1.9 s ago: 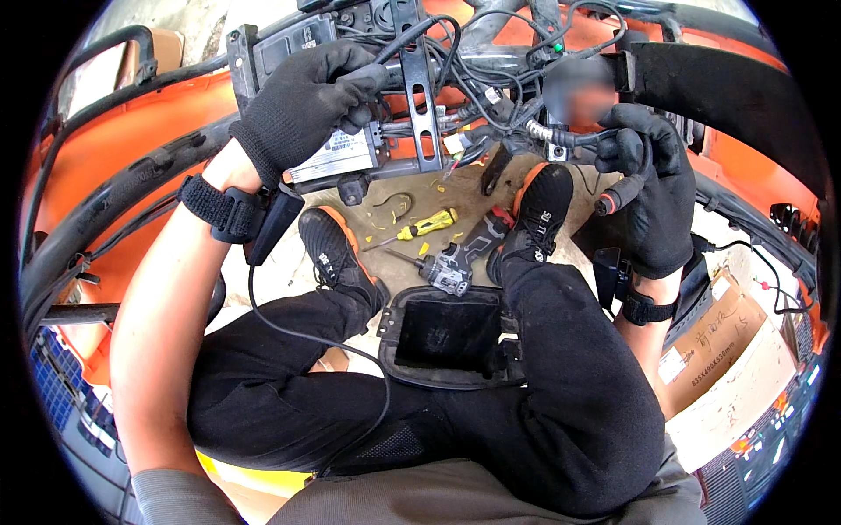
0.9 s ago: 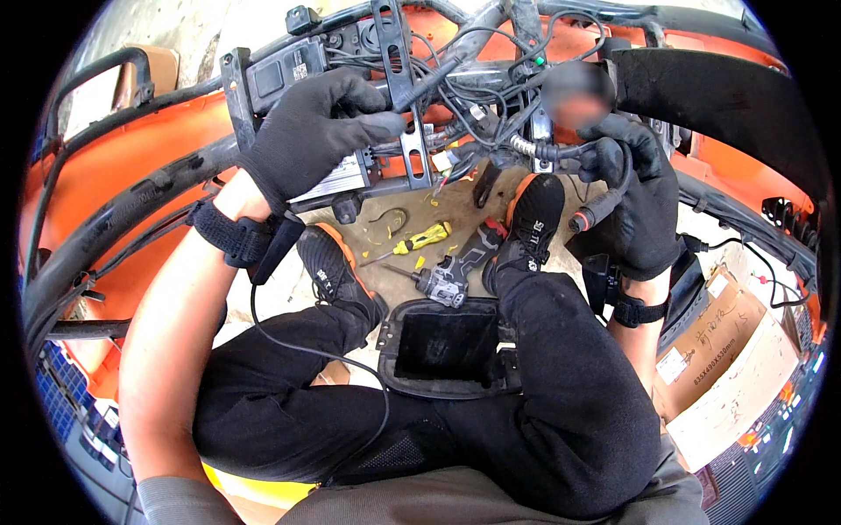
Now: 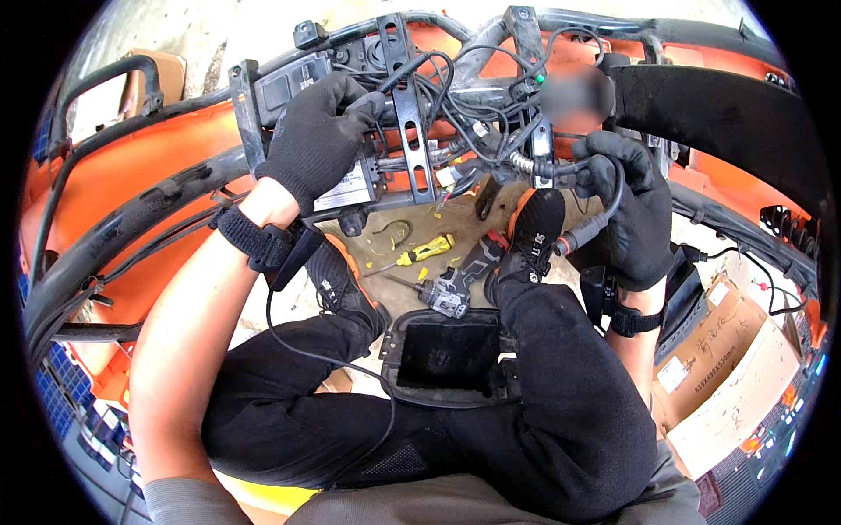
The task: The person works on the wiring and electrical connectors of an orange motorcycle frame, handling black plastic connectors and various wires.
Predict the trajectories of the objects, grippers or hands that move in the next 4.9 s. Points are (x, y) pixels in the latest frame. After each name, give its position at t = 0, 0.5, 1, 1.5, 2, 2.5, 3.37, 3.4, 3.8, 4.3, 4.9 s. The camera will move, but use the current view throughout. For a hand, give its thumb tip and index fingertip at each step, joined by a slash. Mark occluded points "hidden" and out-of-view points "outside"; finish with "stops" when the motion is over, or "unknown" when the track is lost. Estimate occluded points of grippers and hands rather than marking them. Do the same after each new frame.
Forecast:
black cable with red-ringed plug: (578, 236) (578, 237) (562, 238) (556, 236) (543, 234) (543, 234) (600, 209) (603, 207) (588, 220) (552, 230) (553, 229)
black sleeved cable with metal connector: (374, 94) (426, 132) (443, 156) (441, 158) (442, 154) (441, 149) (439, 150) (443, 147) (445, 153) (446, 149) (448, 143)
left hand: (378, 99)/(363, 108) (407, 153)/(406, 147) (423, 158)/(419, 139) (403, 164)/(384, 156) (416, 162)/(387, 157) (416, 157)/(388, 158) (407, 157)/(383, 159) (405, 158)/(381, 160) (422, 171)/(392, 169) (427, 164)/(384, 158) (434, 158)/(392, 157)
right hand: (597, 164)/(590, 146) (598, 163)/(589, 145) (593, 166)/(587, 146) (591, 167)/(583, 145) (582, 167)/(574, 143) (579, 167)/(570, 145) (611, 154)/(596, 133) (611, 151)/(596, 132) (607, 153)/(595, 131) (591, 166)/(582, 146) (589, 170)/(581, 146)

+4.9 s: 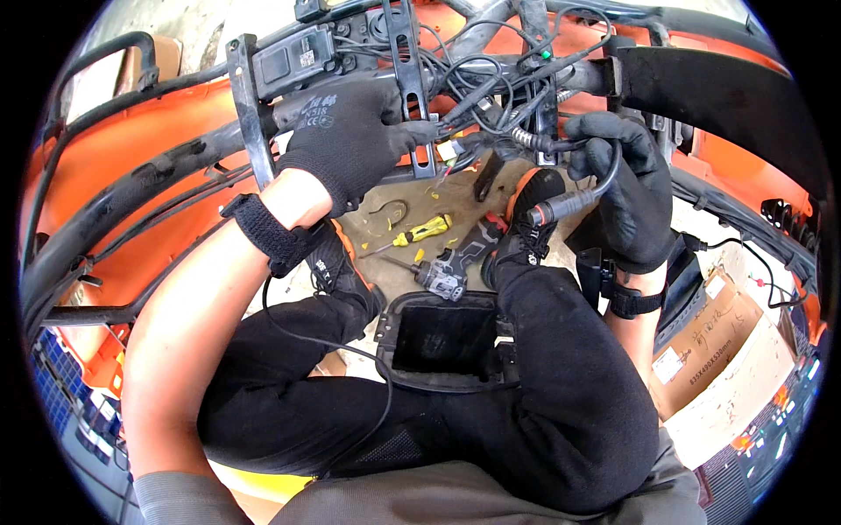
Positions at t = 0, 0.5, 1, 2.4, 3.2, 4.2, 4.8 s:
black cable with red-ringed plug: (556, 207) (543, 204) (521, 225) (543, 202) (556, 200) (597, 221) (592, 224)
black sleeved cable with metal connector: (449, 118) (450, 117) (450, 117) (449, 120) (450, 120) (445, 89) (437, 79)
left hand: (435, 133)/(391, 131) (433, 131)/(390, 127) (425, 130)/(384, 127) (411, 137)/(392, 135) (393, 135)/(376, 135) (439, 159)/(453, 115) (431, 139)/(431, 127)
right hand: (593, 148)/(585, 125) (595, 159)/(581, 124) (567, 218)/(553, 167) (587, 170)/(583, 136) (599, 160)/(594, 129) (644, 159)/(634, 128) (628, 157)/(621, 127)

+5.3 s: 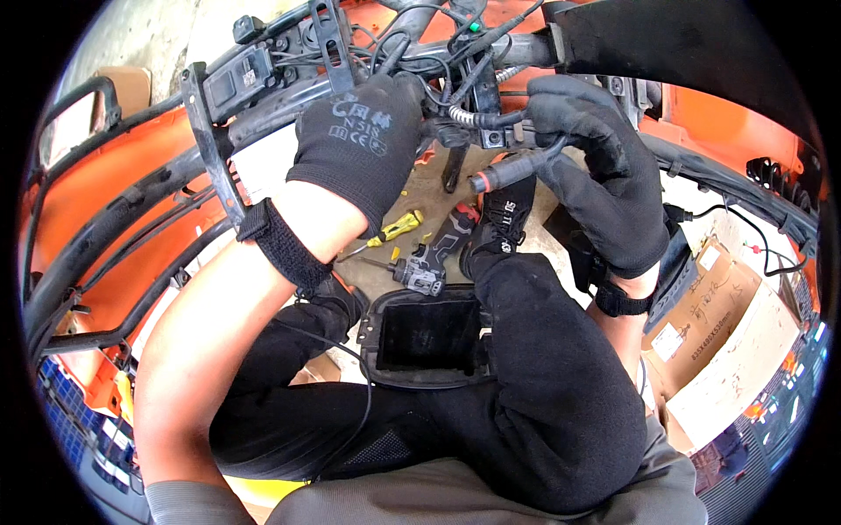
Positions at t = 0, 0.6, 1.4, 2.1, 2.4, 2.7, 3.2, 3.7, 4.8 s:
black cable with red-ringed plug: (501, 175) (443, 164) (514, 118) (457, 71) (464, 75) (498, 147) (524, 211) (497, 229) (451, 208)
black sleeved cable with metal connector: (389, 66) (419, 100) (426, 104) (417, 90) (422, 93) (434, 113) (380, 90) (323, 67) (345, 78)
left hand: (400, 118)/(397, 108) (424, 112)/(419, 93) (433, 128)/(433, 96) (422, 110)/(426, 95) (428, 113)/(429, 92) (439, 132)/(440, 103) (377, 78)/(369, 57) (339, 71)/(328, 23) (362, 124)/(381, 88)
right hand: (552, 168)/(542, 108) (496, 195)/(490, 148) (520, 150)/(504, 91) (487, 83)/(471, 54) (490, 78)/(475, 57) (510, 162)/(496, 123) (569, 190)/(543, 160) (501, 188)/(506, 159) (456, 162)/(416, 125)

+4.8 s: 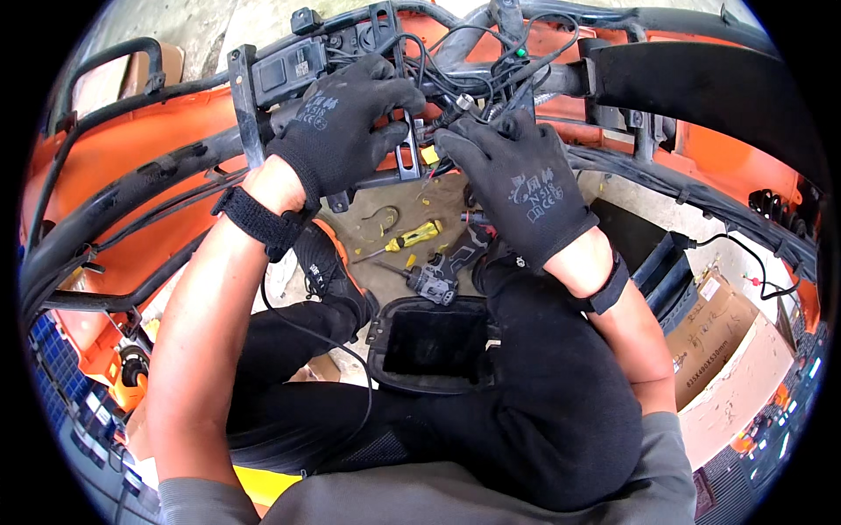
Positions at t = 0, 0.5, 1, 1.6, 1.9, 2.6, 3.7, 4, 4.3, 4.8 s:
black cable with red-ringed plug: (476, 218) (473, 240) hidden hidden hidden hidden hidden hidden hidden hidden
black sleeved cable with metal connector: (388, 85) (393, 91) (351, 135) (375, 85) (385, 76) (373, 83) stops
wire bundle with yellow tag: (430, 155) (463, 205) (457, 168) (457, 163) (454, 164) (451, 163) (449, 163) stops
left hand: (399, 131)/(421, 99) (395, 123)/(417, 97) (365, 157)/(387, 117) (376, 152)/(392, 92) (390, 152)/(410, 86) (373, 154)/(428, 100) (406, 146)/(433, 109) (423, 152)/(423, 136) (417, 146)/(420, 132) (405, 143)/(408, 116)
right hand: (482, 175)/(451, 137) (486, 206)/(466, 181) (463, 201)/(469, 186) (465, 202)/(468, 193) (466, 199)/(470, 191) (466, 197)/(460, 184) (460, 199)/(462, 185) (456, 198)/(455, 178) stops

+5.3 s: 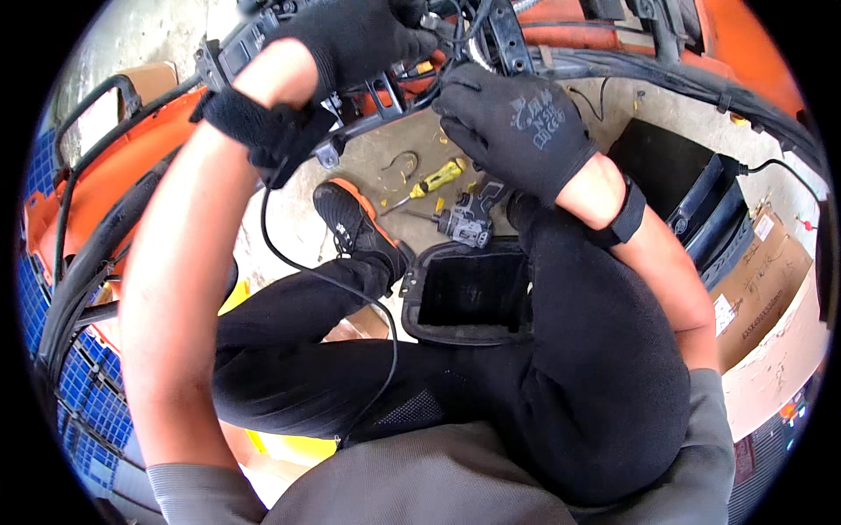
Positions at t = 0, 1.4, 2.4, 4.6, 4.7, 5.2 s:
black cable with red-ringed plug: hidden (485, 161) outside (446, 25) (445, 26) (433, 7)
black cable with round metal pin connector: (431, 22) (395, 8) (417, 27) (407, 45) (406, 47) (417, 34)
wire bundle with yellow tag: (434, 94) (420, 110) stops
left hand: (419, 50)/(418, 30) (407, 35)/(413, 30) (415, 46)/(442, 28) (430, 54)/(435, 15) (431, 57)/(436, 14) (423, 59)/(427, 25)
right hand: (458, 123)/(453, 102) (517, 161)/(488, 132) outside (458, 30)/(423, 4) (455, 28)/(422, 6) (462, 25)/outside

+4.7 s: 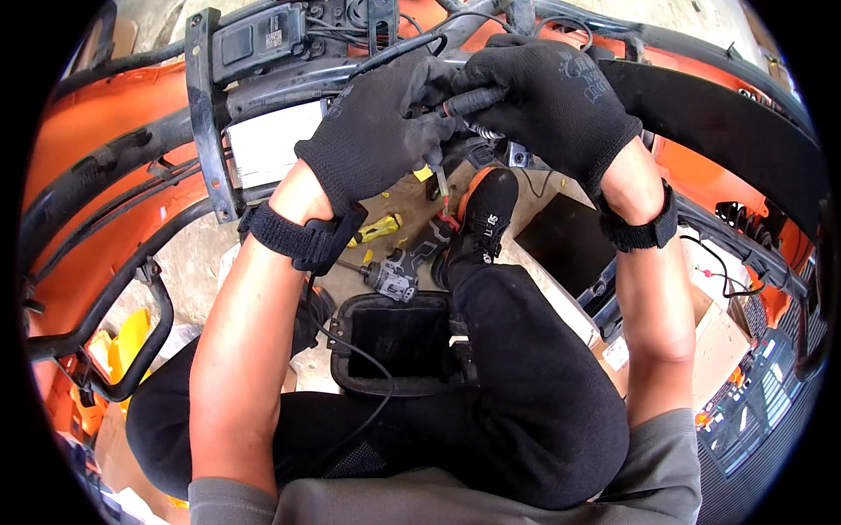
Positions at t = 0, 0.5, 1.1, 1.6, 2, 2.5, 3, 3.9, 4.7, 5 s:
black cable with red-ringed plug: (470, 101) (488, 88) (497, 106) (500, 122) (496, 130) (503, 143) (502, 145) (584, 149) (593, 157) (594, 158)
black cable with round metal pin connector: (438, 112) (454, 104) (445, 117) (442, 126) (441, 128) (439, 130) (437, 133) (451, 127) stops
left hand: (452, 127)/(466, 85) (442, 126)/(455, 94) (431, 151)/(462, 108) (437, 150)/(452, 116) (443, 153)/(451, 130) (439, 152)/(454, 120) (434, 151)/(450, 120) (449, 151)/(463, 125) stops
right hand: (479, 106)/(459, 74) (508, 116)/(476, 61) (514, 121)/(506, 82) (509, 143)/(512, 102) (511, 151)/(509, 109) (515, 165)/(513, 123) (510, 172)/(510, 124) (581, 167)/(561, 135) (596, 180)/(568, 142) (595, 183)/(569, 142)

